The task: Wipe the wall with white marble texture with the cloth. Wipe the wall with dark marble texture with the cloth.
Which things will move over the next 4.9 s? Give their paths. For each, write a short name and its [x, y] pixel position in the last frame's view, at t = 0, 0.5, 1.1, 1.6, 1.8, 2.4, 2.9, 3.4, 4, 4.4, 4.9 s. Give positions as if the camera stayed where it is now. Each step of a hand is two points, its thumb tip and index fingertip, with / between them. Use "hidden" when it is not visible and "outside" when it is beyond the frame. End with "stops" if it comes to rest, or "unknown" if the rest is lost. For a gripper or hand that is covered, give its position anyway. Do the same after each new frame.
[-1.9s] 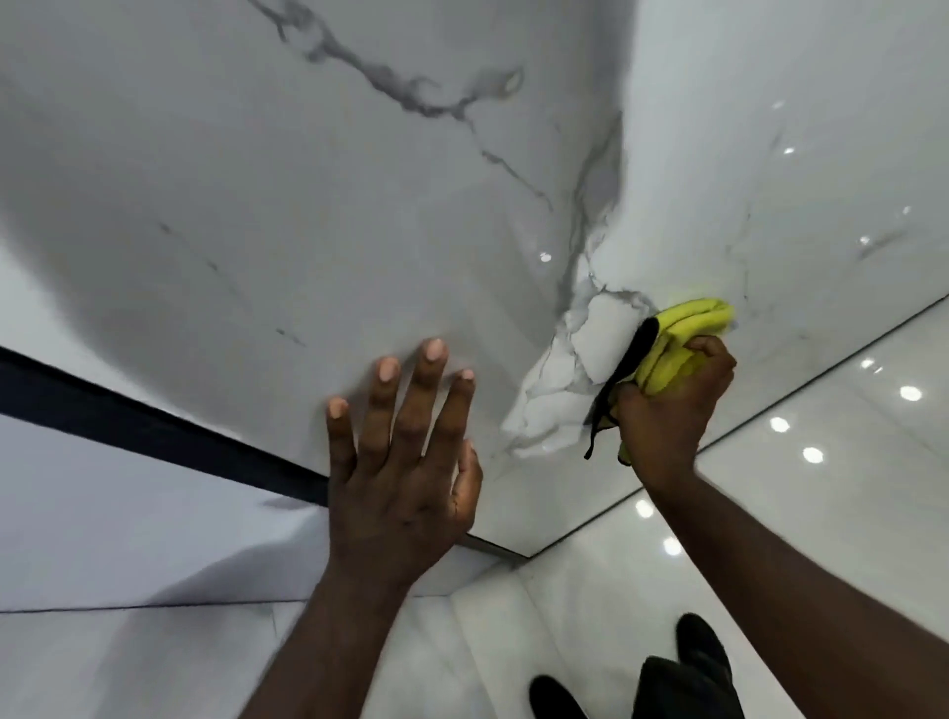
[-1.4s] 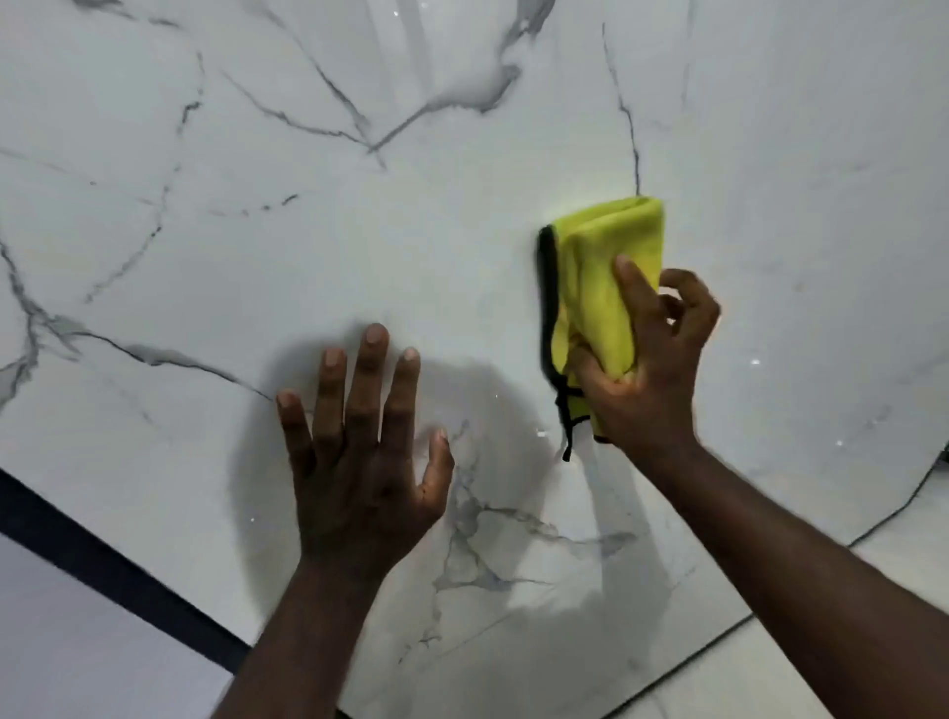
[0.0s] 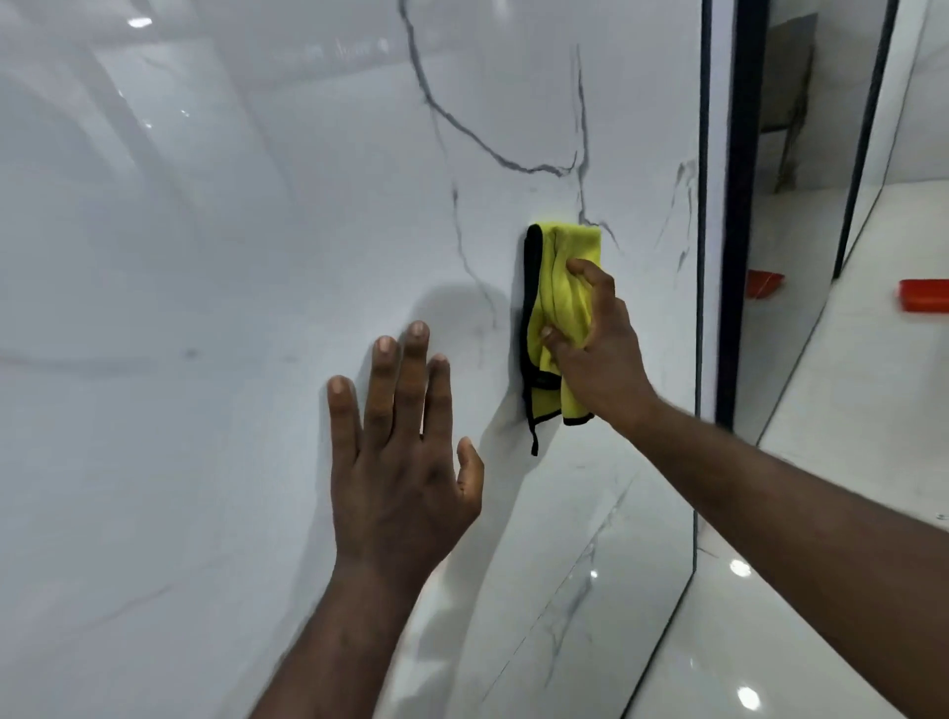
yellow cloth with black trim: [559, 319] [677, 233] outside outside outside outside outside [921, 56] outside outside outside
left hand: [449, 431]/[422, 347] [660, 274]/[642, 241] outside/[925, 127] outside outside outside outside/[939, 138] [943, 45]/[922, 57] outside outside outside
right hand: [551, 332]/[572, 263] [680, 234]/[696, 185] outside outside outside outside outside [919, 95]/[915, 50] outside [789, 3]/outside outside

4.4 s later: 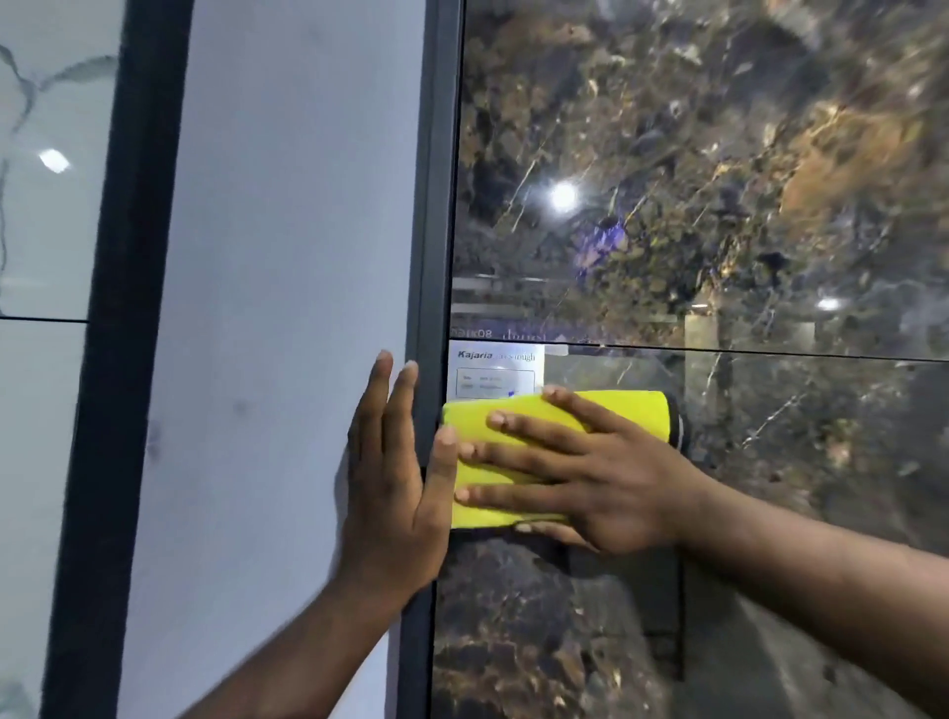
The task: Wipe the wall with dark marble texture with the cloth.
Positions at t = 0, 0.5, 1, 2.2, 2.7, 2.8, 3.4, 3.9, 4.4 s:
yellow cloth with black trim: [558, 452] [685, 418] [852, 424] outside outside outside outside outside outside
left hand: [438, 428]/[407, 366] [554, 464]/[531, 368] [663, 465]/[645, 365] [789, 469]/[767, 389] [936, 459]/[906, 370] outside/[943, 358] outside outside outside
right hand: [526, 508]/[476, 472] [640, 468]/[616, 411] [780, 452]/[779, 389] outside outside outside outside outside outside

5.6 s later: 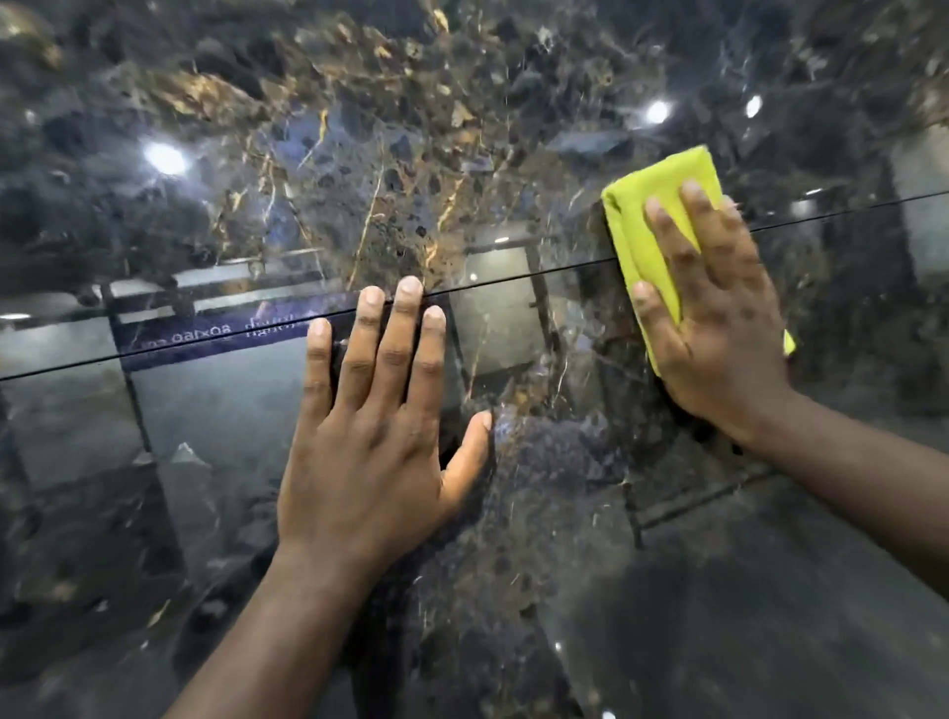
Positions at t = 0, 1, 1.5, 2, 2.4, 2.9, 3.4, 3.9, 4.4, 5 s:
yellow cloth with black trim: [692, 267] [839, 297] [917, 234] [923, 274] outside outside outside [899, 331] [823, 393] [745, 329]
left hand: [471, 406]/[411, 308] [701, 345]/[663, 251] [725, 338]/[684, 256] [743, 337]/[702, 254] [876, 317]/[847, 245] [872, 343]/[855, 273] [876, 342]/[853, 274] [790, 395]/[768, 319] [663, 433]/[640, 349] [597, 460]/[565, 372]
right hand: [651, 279]/[672, 204] [793, 339]/[791, 278] [858, 262]/[882, 203] [878, 307]/[885, 250] [918, 308]/[923, 254] outside outside [849, 381]/[868, 320] [769, 422]/[781, 356] [691, 351]/[714, 279]

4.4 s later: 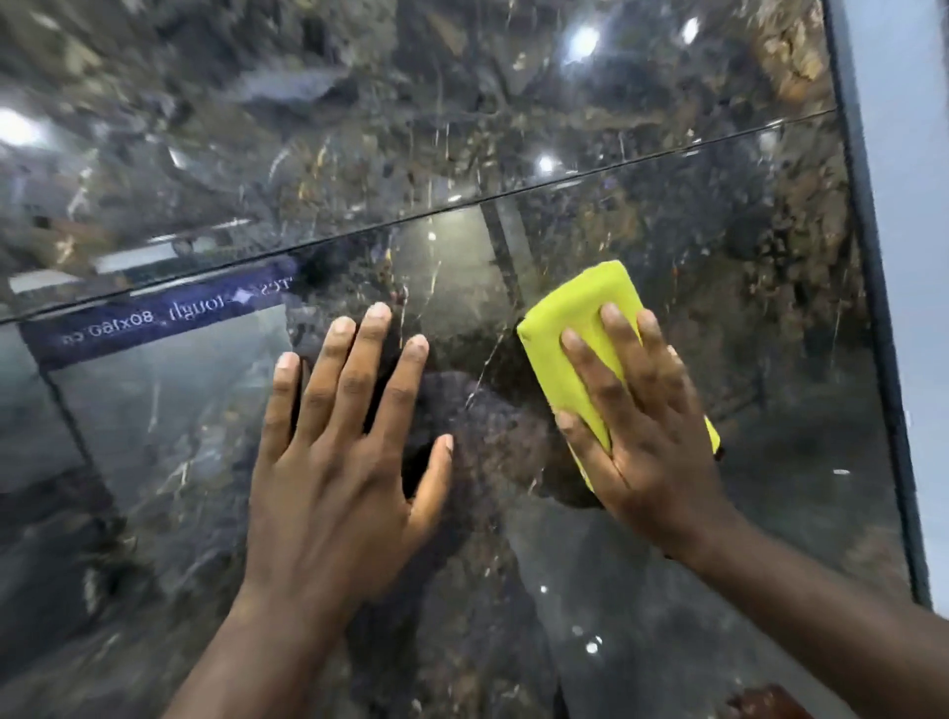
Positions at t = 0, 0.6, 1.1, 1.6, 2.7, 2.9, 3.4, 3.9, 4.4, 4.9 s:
yellow cloth with black trim: [615, 374] [508, 310] [253, 471] [13, 604] outside outside outside hidden hidden hidden
left hand: [432, 436]/[397, 342] [347, 476]/[297, 378] [80, 605]/[26, 487] outside outside outside outside outside unknown
right hand: [565, 409]/[573, 333] [453, 340]/[472, 252] [217, 527]/[209, 434] outside outside outside outside outside unknown

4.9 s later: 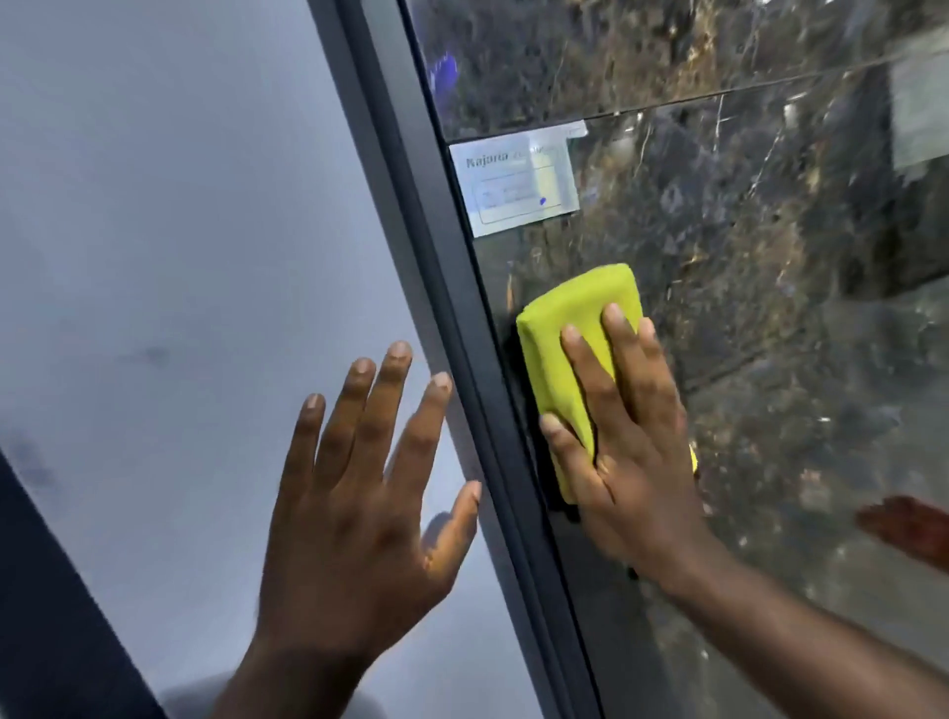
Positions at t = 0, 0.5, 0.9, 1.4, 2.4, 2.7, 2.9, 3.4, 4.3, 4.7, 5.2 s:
yellow cloth with black trim: [602, 383] [666, 354] [777, 296] [823, 271] outside outside outside outside outside outside outside
left hand: [462, 480]/[429, 379] [528, 454]/[513, 365] [628, 398]/[619, 307] [713, 358]/[698, 269] [912, 272]/[907, 197] [936, 258]/[938, 183] outside outside outside outside outside
right hand: [553, 392]/[582, 309] [620, 350]/[667, 282] [731, 302]/[771, 241] [780, 297]/[806, 230] outside outside outside outside outside outside outside

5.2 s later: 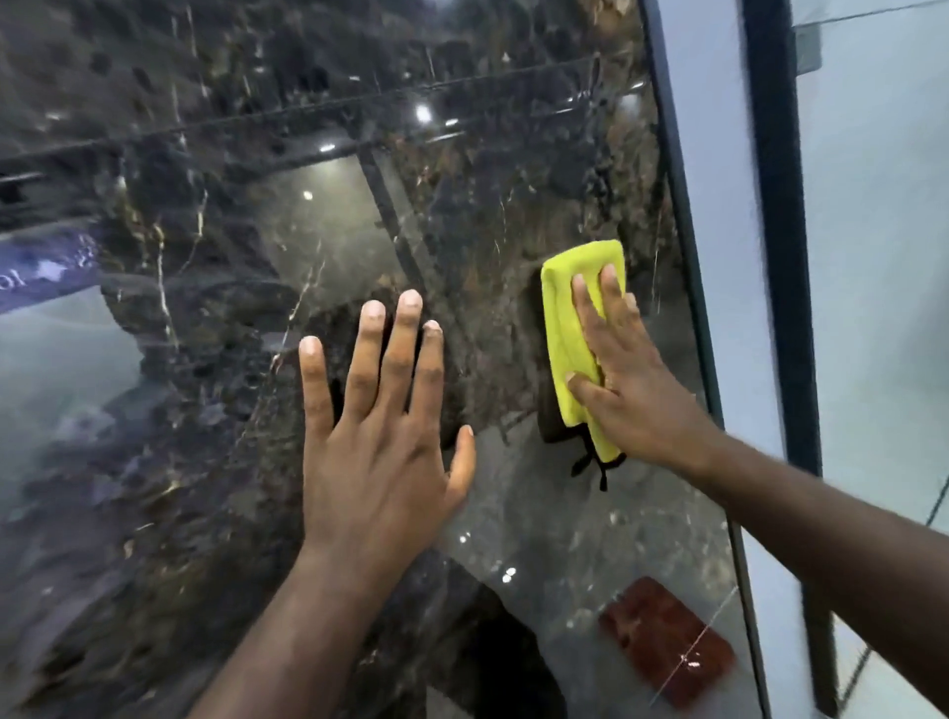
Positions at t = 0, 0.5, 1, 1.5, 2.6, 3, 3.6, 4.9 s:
yellow cloth with black trim: [590, 344] [624, 258] [674, 340] [693, 364] [692, 383] [684, 391] [601, 369] [417, 399]
left hand: [461, 422]/[420, 319] [564, 349]/[541, 263] [610, 390]/[609, 321] [609, 389]/[603, 325] [607, 390]/[606, 327] [605, 383]/[601, 330] [450, 444]/[434, 367] [279, 571]/[250, 477]
right hand: [565, 362]/[581, 267] [591, 275]/[613, 198] [644, 359]/[667, 291] [657, 382]/[688, 324] [659, 401]/[691, 342] [654, 401]/[689, 352] [563, 358]/[595, 303] [386, 428]/[407, 354]

